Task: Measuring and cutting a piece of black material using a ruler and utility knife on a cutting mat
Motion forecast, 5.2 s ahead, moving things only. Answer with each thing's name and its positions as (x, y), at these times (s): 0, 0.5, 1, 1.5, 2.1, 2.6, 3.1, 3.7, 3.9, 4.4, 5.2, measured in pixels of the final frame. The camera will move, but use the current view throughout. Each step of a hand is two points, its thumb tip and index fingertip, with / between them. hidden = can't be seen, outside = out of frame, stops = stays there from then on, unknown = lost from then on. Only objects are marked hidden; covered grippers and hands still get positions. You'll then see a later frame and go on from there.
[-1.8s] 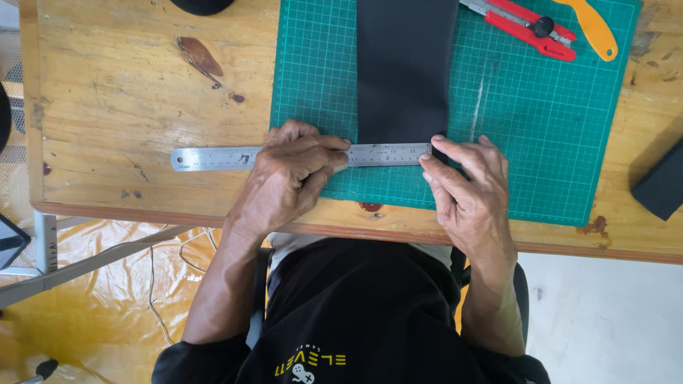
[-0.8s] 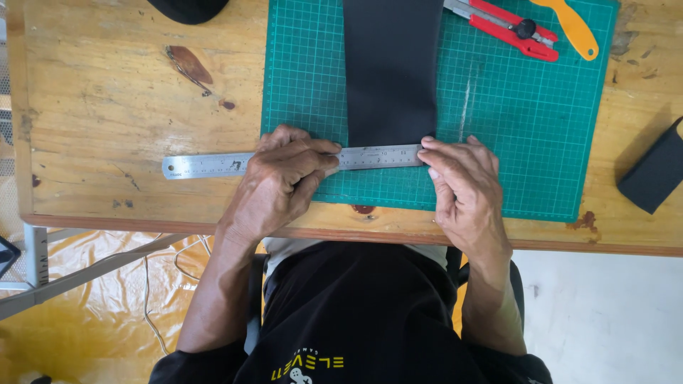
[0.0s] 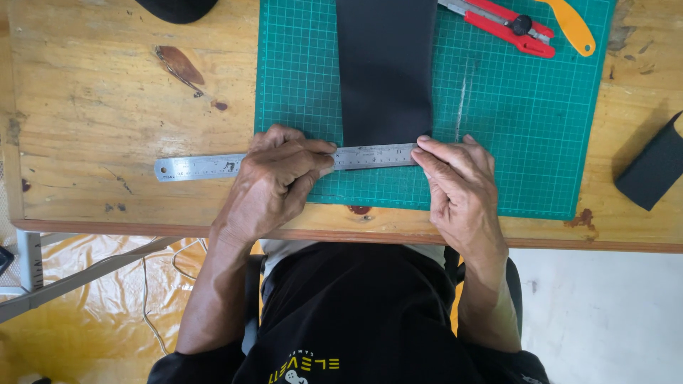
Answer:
red utility knife: (498, 21) (498, 21) (498, 21) (498, 21) (498, 21) (490, 15) (500, 159) (445, 209) (439, 210) (436, 210) (431, 214)
left hand: (319, 165)/(332, 168) (323, 165)/(332, 168) (323, 165)/(332, 168) (370, 145)/(389, 155) (386, 152)/(398, 165) (386, 152)/(400, 156) (379, 154)/(409, 162) (388, 150)/(415, 157) (391, 152)/(414, 155) (392, 155)/(414, 156) (393, 160)/(411, 156)
right hand: (426, 165)/(412, 151) (429, 165)/(412, 152) (428, 166)/(412, 153) (428, 166)/(411, 153) (427, 168)/(415, 156) (486, 24)/(491, 6) (482, 164)/(508, 112) (430, 210)/(434, 173) (424, 210)/(429, 173) (423, 211)/(428, 173) (423, 210)/(421, 170)

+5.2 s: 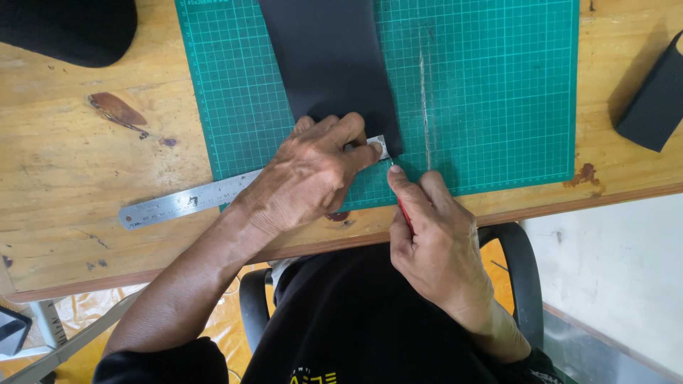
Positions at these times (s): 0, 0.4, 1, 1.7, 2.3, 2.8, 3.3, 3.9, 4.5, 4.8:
steel ruler: (254, 182) (255, 182) (255, 183) (255, 184) (255, 183) (255, 182) (255, 183) (251, 185) (235, 193) (240, 188)
long piece of black material: (333, 69) (333, 69) (333, 69) (333, 69) (333, 69) (333, 69) (333, 69) (332, 71) (345, 98) (368, 133)
red utility knife: (407, 214) (414, 219) (413, 203) (411, 203) (411, 205) (408, 212) (501, 84) (513, 78) stops
left hand: (358, 162)/(378, 153) (359, 160)/(380, 150) (359, 156)/(378, 152) (361, 157)/(379, 150) (362, 156)/(378, 149) (360, 170)/(380, 153) (359, 157)/(380, 153) (352, 157)/(377, 154) (328, 132)/(338, 107) (328, 118)/(322, 92)
right hand: (403, 207)/(390, 167) (403, 217)/(402, 186) (402, 200)/(403, 169) (401, 200)/(400, 171) (401, 202)/(398, 169) (405, 212)/(391, 171) (496, 86)/(490, 47) (394, 138)/(398, 145) (432, 168)/(417, 182) (454, 219)/(449, 224)

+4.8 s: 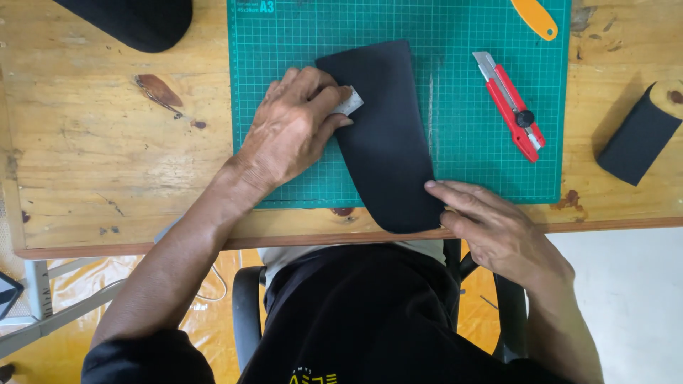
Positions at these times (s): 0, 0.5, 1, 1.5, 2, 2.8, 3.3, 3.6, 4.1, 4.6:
steel ruler: (259, 171) (260, 164) (276, 123) (277, 110) (269, 98) (264, 87) (265, 86) (261, 82) (261, 83) (261, 73)
long piece of black material: (381, 137) (385, 150) (383, 146) stops
left hand: (347, 118)/(345, 94) (309, 113)/(345, 87) (361, 83)/(362, 71) (344, 87)/(330, 77) (303, 99)/(319, 68) (303, 86)/(326, 68) (302, 83)/(317, 53) (300, 77)/(315, 47) (296, 82)/(315, 47) (305, 59)/(325, 38)
right hand: (451, 221)/(446, 225) (380, 138)/(392, 80) (371, 138)/(384, 66) (377, 136)/(385, 58) (382, 136)/(382, 51) (378, 133)/(401, 53) (376, 127)/(380, 64) stops

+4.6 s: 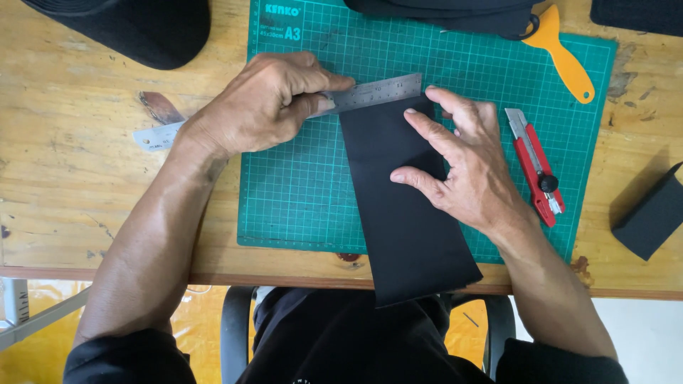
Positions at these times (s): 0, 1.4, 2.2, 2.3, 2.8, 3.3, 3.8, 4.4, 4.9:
red utility knife: (535, 166) (535, 166) (535, 166) (535, 166) (535, 166) (534, 166) (532, 161) (521, 109) (502, 37)
left hand: (328, 102)/(352, 82) (324, 100)/(347, 84) (324, 100)/(347, 84) (323, 100)/(346, 84) (321, 99)/(345, 86) (319, 98)/(345, 89) stops
right hand: (392, 176)/(406, 116) (392, 178)/(406, 116) (392, 179)/(407, 116) (392, 179)/(406, 117) (393, 178)/(407, 118) (537, 121)/(560, 104) (518, 145)/(524, 137) (541, 160)/(554, 117) (501, 52)/(530, 27)

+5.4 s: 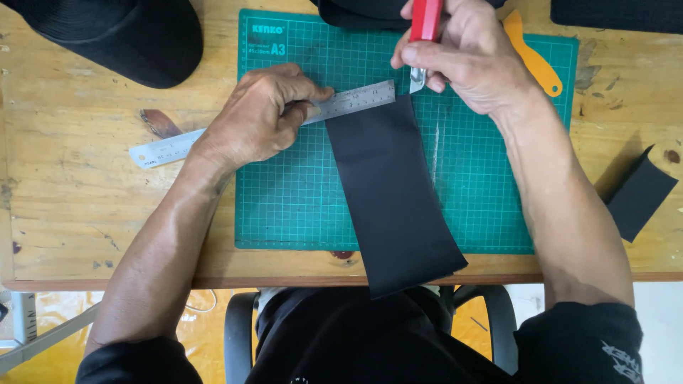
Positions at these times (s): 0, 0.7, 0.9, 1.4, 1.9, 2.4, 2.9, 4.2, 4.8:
red utility knife: (425, 29) (406, 27) (408, 28) (403, 36) (403, 34) (404, 34) (407, 33) (414, 27) (409, 29)
right hand: (401, 53)/(401, 20) (382, 51)/(380, 20) (385, 42)/(388, 33) (382, 52)/(387, 38) (377, 56)/(385, 38) (379, 57)/(387, 41) (381, 57)/(389, 40) (384, 60)/(389, 39) (380, 69)/(390, 40)

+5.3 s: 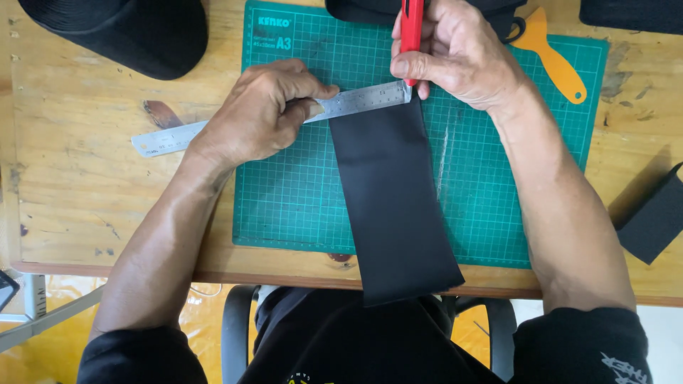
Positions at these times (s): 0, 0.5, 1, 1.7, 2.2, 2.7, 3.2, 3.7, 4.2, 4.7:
red utility knife: (411, 32) (413, 29) (413, 31) (416, 35) (418, 35) (422, 24) (415, 75) (457, 65) (463, 69) (463, 69)
left hand: (308, 103)/(335, 92) (311, 103)/(336, 92) (296, 91)/(320, 61) (405, 202)/(422, 162) (403, 200)/(423, 163) (397, 201)/(422, 163) (395, 175)/(394, 161) (394, 162)/(392, 121) (399, 112)/(398, 106) (401, 107)/(387, 98)
right hand: (387, 68)/(396, 40) (388, 70)/(402, 41) (388, 73)/(400, 39) (389, 80)/(402, 43) (389, 79)/(404, 42) (391, 64)/(402, 33) (438, 94)/(455, 86) (417, 125)/(413, 88) (412, 114)/(416, 113) (407, 115)/(413, 118)

